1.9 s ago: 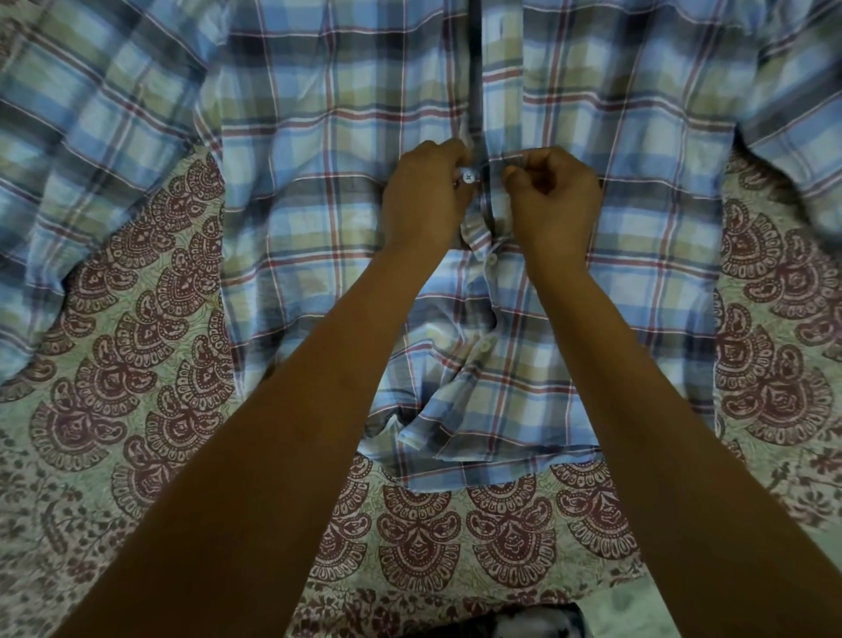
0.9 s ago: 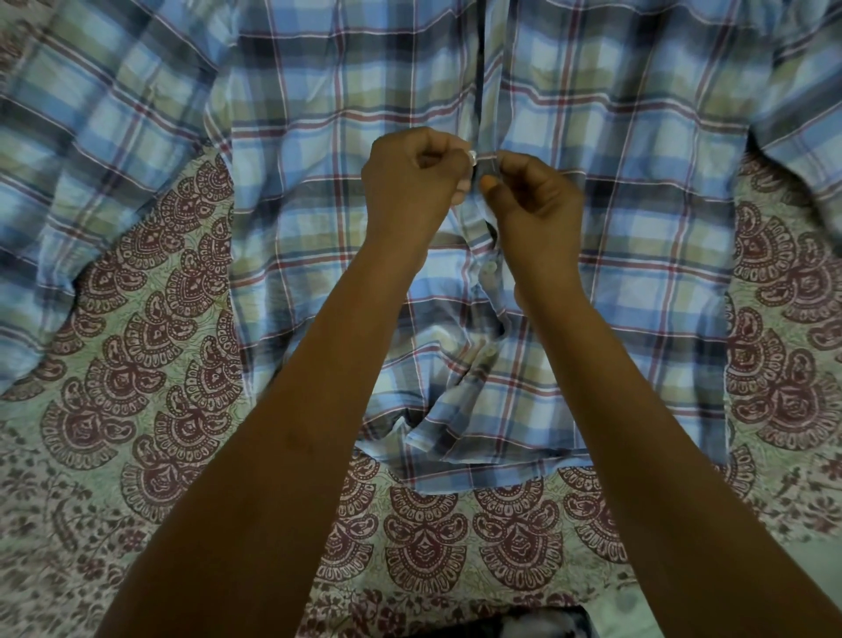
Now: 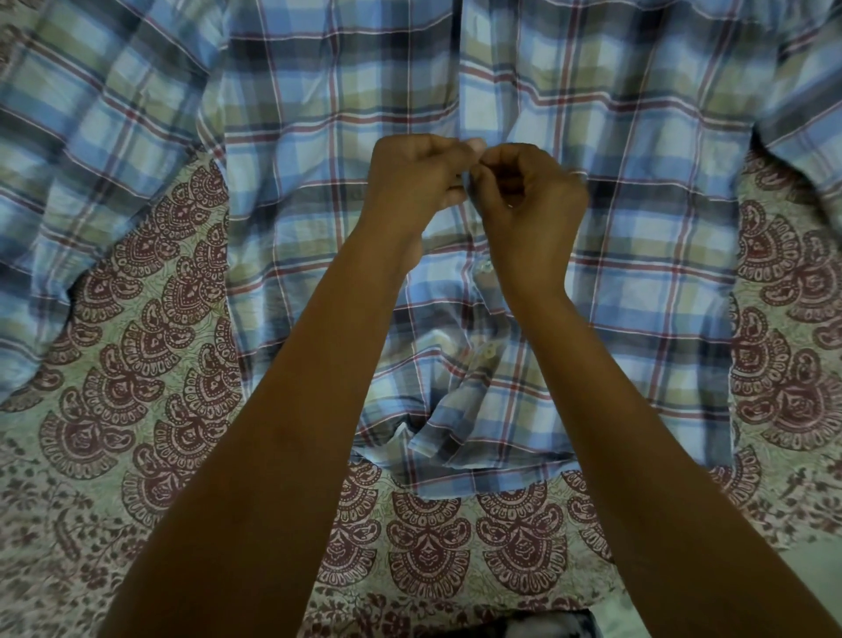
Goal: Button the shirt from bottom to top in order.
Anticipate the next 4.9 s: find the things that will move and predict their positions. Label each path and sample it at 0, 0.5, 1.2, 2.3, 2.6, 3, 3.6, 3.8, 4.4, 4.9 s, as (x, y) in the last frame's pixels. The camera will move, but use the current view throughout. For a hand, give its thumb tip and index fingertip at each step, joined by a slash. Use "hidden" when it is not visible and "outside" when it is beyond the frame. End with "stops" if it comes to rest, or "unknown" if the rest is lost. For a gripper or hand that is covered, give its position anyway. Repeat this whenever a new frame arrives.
blue plaid long-sleeved shirt: (471, 163) (465, 166) (484, 164) (504, 160) (500, 162) (482, 165) (485, 161) (485, 161) (488, 160) (494, 159)
left hand: (478, 146)/(478, 155) (460, 147)/(461, 148) (475, 154)/(456, 113) (443, 40)/(457, 36) (475, 60)/(460, 24) (445, 73)/(457, 42) (460, 32)/(463, 43) (461, 32)/(468, 37) (462, 37)/(471, 24) (468, 35)/(472, 34)
right hand: (481, 160)/(481, 160) (479, 157)/(476, 160) (484, 153)/(491, 163) (522, 24)/(537, 24) (526, 27)/(535, 37) (502, 47)/(500, 51) (488, 47)/(489, 39) (486, 46)/(485, 45) (493, 45)/(481, 36) (477, 31)/(478, 46)

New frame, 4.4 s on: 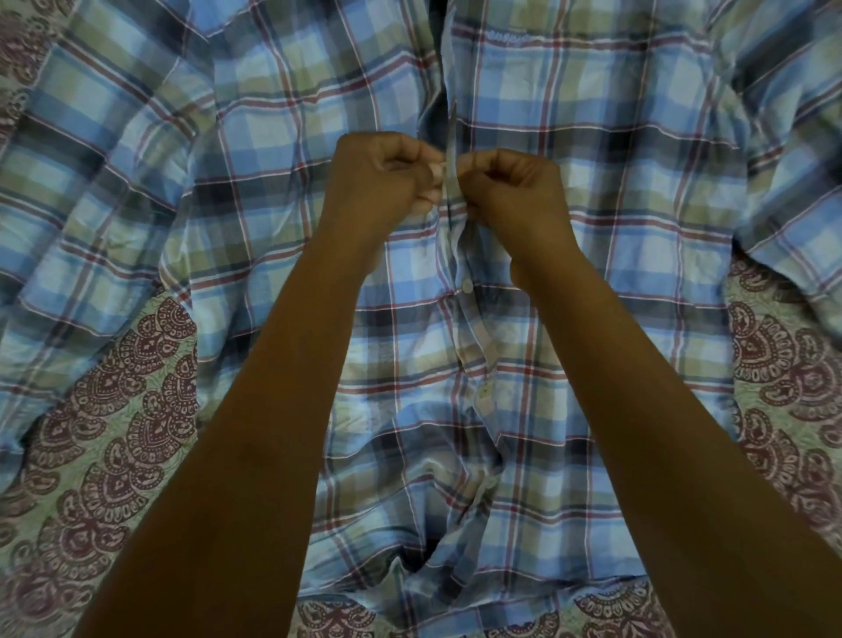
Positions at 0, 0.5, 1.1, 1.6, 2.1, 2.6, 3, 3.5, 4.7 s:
left hand: (432, 170)/(440, 164) (438, 168)/(442, 172) (430, 160)/(432, 161) (416, 163)/(412, 145) (389, 58)/(406, 43) (440, 83)/(427, 69) (402, 77)/(395, 59) (443, 95)/(432, 47) (435, 66)/(447, 69)
right hand: (464, 174)/(451, 174) (447, 165)/(449, 175) (458, 159)/(455, 183) (446, 163)/(447, 180) (435, 61)/(455, 28) (489, 46)/(498, 75) (490, 35)/(491, 64) (486, 80)/(495, 93) (458, 81)/(471, 91)

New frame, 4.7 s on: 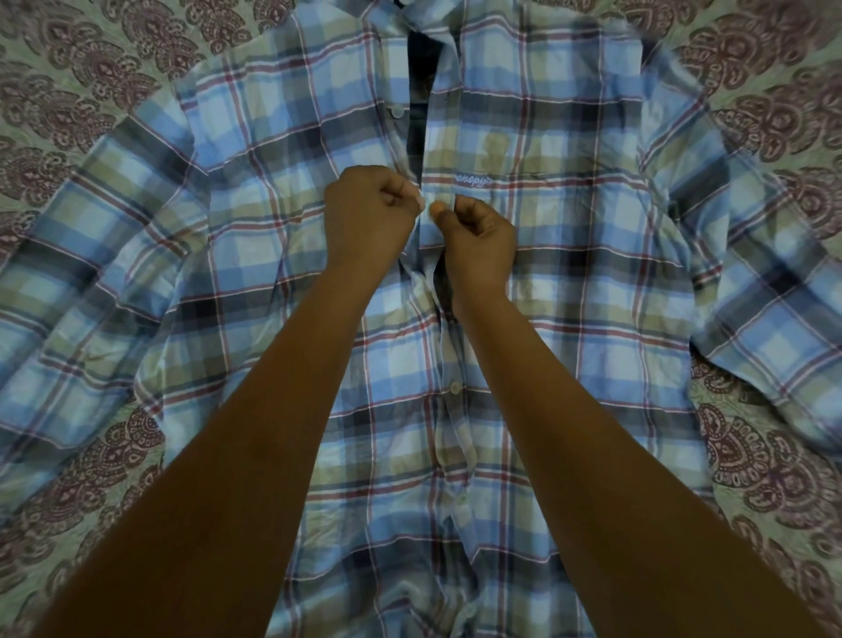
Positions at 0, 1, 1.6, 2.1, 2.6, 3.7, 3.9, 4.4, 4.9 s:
left hand: (408, 198)/(419, 200) (410, 190)/(421, 187) (416, 185)/(418, 183) (412, 183)/(408, 179) (395, 158)/(396, 147) (398, 90)/(405, 102) (403, 96)/(408, 109) (403, 96)/(410, 106) (406, 69)/(419, 78)
right hand: (430, 206)/(441, 217) (429, 193)/(428, 200) (429, 200)/(426, 205) (435, 197)/(422, 201) (445, 163)/(447, 182) (428, 121)/(426, 120) (435, 123)/(429, 126) (440, 124)/(436, 111) (444, 111)/(440, 85)

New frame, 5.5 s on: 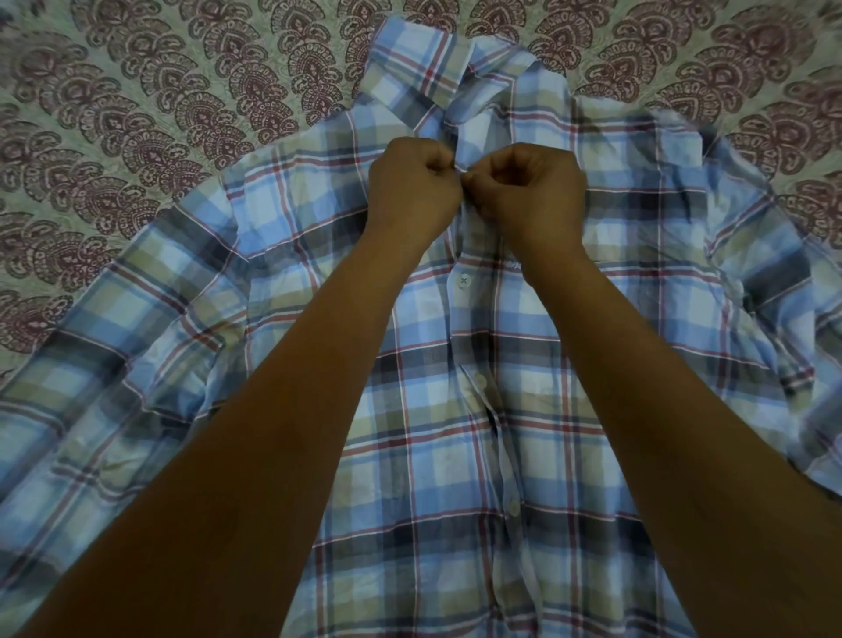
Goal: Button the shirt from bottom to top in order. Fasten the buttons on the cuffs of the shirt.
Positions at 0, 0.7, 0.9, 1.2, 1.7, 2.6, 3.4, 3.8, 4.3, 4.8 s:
blue plaid long-sleeved shirt: (512, 505) (514, 506) (512, 505) (510, 500) (510, 532) (510, 532) (649, 520) (628, 550) (656, 610) (584, 563)
left hand: (437, 180)/(454, 194) (448, 200)/(445, 201) (439, 204)/(442, 205) (437, 209)/(437, 205) (430, 344)/(426, 315) outside outside outside outside outside
right hand: (469, 176)/(470, 182) (468, 204)/(459, 218) (465, 210)/(468, 218) (463, 209)/(474, 213) (512, 369)/(503, 340) outside outside outside outside outside

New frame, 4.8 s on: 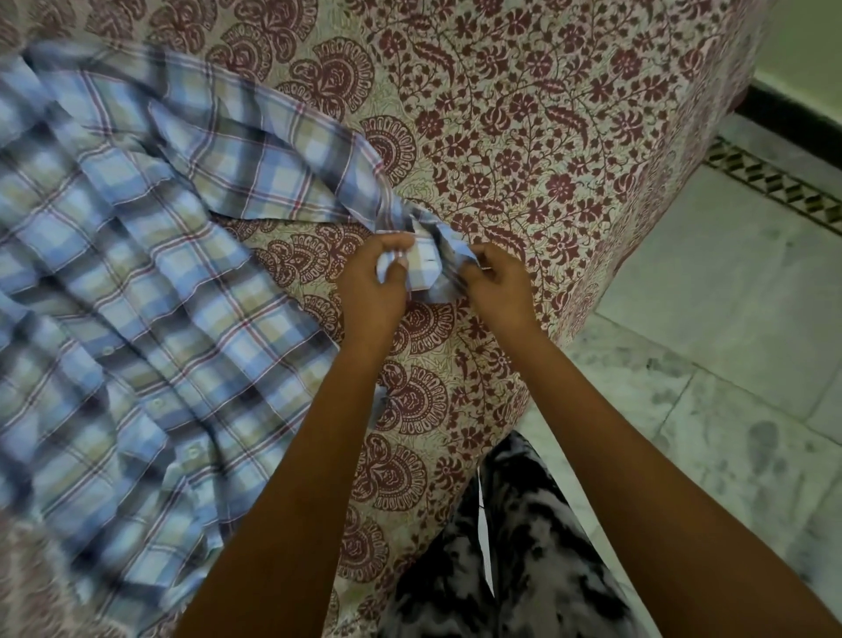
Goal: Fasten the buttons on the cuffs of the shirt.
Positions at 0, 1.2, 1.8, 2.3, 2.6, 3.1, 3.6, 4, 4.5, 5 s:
left hand: (399, 260)/(412, 241) (427, 323)/(403, 291) (418, 304)/(407, 297) (395, 256)/(391, 252) (387, 270)/(400, 268) (389, 266)/(403, 248) (384, 258)/(393, 244) (388, 260)/(394, 249) (379, 254)/(388, 241) (375, 253)/(391, 246)
right hand: (466, 262)/(456, 252) (455, 272)/(453, 257) (431, 273)/(440, 263) (428, 275)/(431, 265) (433, 268)/(428, 271) (426, 265)/(419, 267) (422, 254)/(417, 258) (413, 258)/(407, 259) (407, 257)/(402, 259) (407, 249)/(400, 254)

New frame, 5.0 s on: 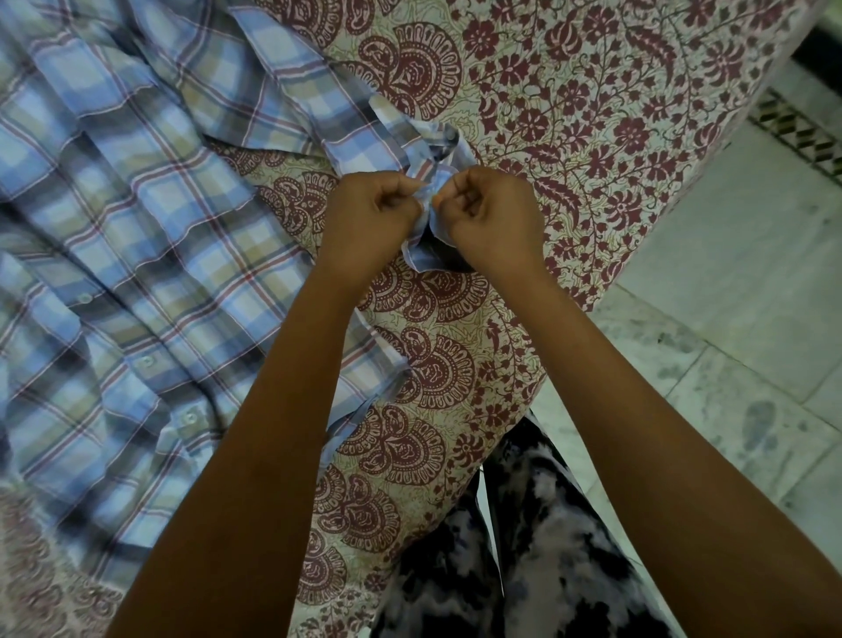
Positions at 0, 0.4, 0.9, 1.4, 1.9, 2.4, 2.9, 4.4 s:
left hand: (412, 201)/(431, 193) (425, 204)/(434, 193) (442, 194)/(437, 194) (447, 206)/(439, 199) (427, 192)/(432, 176) (432, 202)/(434, 191) (408, 199)/(420, 194) (392, 171)/(383, 172)
right hand: (450, 199)/(440, 204) (454, 206)/(440, 208) (448, 184)/(440, 206) (452, 187)/(450, 205) (445, 172)/(457, 170) (454, 191)/(469, 172) (439, 214)/(470, 179) (487, 186)/(470, 185)

